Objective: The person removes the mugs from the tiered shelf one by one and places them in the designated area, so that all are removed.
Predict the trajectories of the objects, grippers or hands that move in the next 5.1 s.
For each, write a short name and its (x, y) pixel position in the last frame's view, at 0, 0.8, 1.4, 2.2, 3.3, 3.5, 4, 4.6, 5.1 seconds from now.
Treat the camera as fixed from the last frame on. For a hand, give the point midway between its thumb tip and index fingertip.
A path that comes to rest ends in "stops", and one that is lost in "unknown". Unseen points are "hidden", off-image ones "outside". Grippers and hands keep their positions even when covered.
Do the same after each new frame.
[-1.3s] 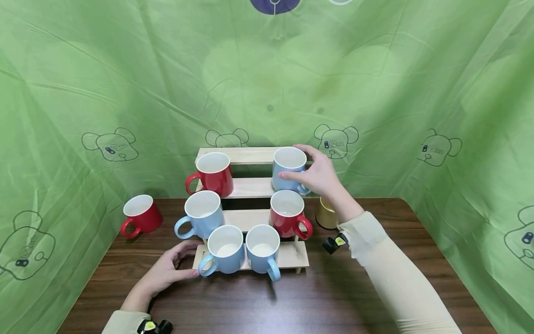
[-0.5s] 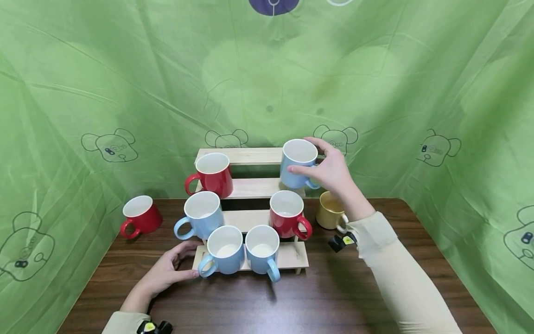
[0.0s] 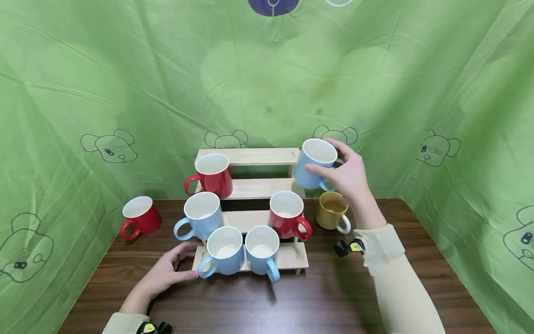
light blue mug: (315, 163) (343, 181) (351, 193) (376, 196) (365, 207) stops
right hand: (314, 152) (345, 171) (354, 184) (380, 188) (369, 200) stops

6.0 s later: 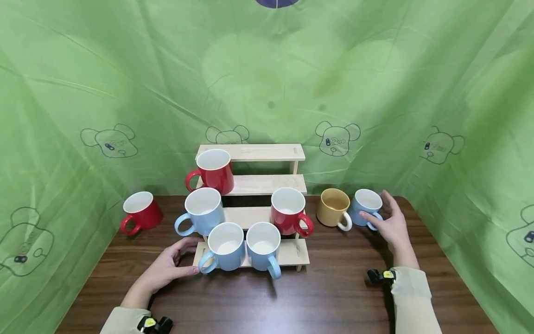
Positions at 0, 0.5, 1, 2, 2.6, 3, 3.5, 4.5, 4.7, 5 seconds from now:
left hand: (197, 256) (197, 256) (197, 256) (197, 256) (196, 256) (196, 256) (197, 256) (189, 254) (181, 247) (168, 228)
right hand: (376, 202) (359, 198) (320, 227) (301, 249) (299, 254) stops

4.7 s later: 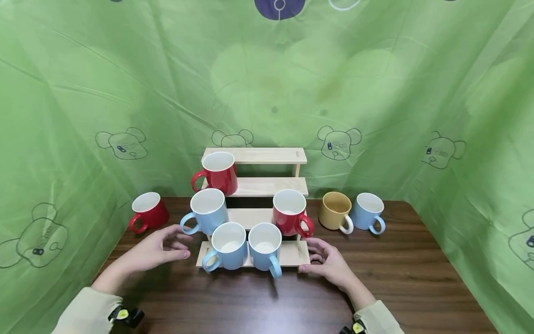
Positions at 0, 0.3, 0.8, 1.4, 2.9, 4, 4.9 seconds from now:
left hand: (186, 246) (174, 227) (165, 190) (183, 164) (215, 160) (218, 163) (216, 159)

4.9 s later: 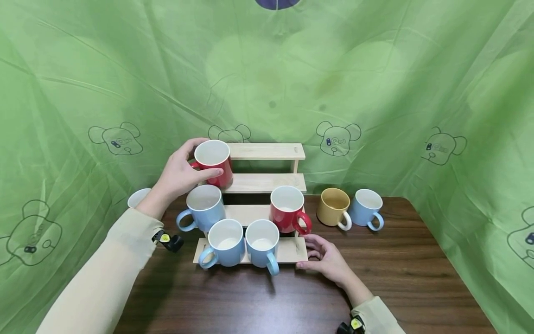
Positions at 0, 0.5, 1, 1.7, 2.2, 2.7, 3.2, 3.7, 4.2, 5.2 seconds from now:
red mug: (214, 164) (208, 154) (193, 153) (152, 155) (155, 166) (163, 177) (169, 187) (175, 197) (178, 204) (178, 208)
left hand: (212, 155) (206, 148) (190, 146) (147, 147) (149, 158) (157, 169) (164, 181) (171, 193) (174, 201) (172, 204)

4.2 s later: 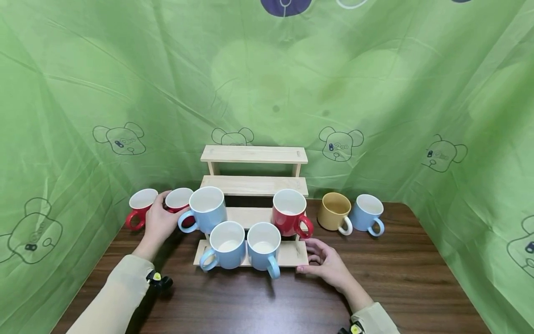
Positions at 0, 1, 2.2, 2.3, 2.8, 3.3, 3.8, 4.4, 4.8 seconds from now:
left hand: (176, 201) (174, 205) (173, 202) (173, 200) (166, 192) (165, 185) (172, 185) (184, 191) (193, 194)

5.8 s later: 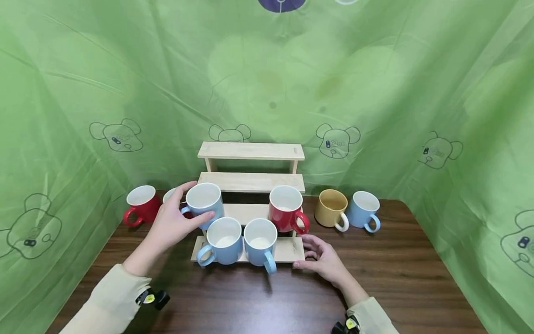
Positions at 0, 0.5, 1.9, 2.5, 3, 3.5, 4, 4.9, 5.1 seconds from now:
light blue mug: (205, 206) (205, 206) (182, 196) (160, 200) (154, 209) (155, 225) (158, 236) stops
left hand: (200, 198) (201, 199) (178, 189) (156, 194) (148, 203) (148, 220) (152, 231) (150, 235) (150, 235)

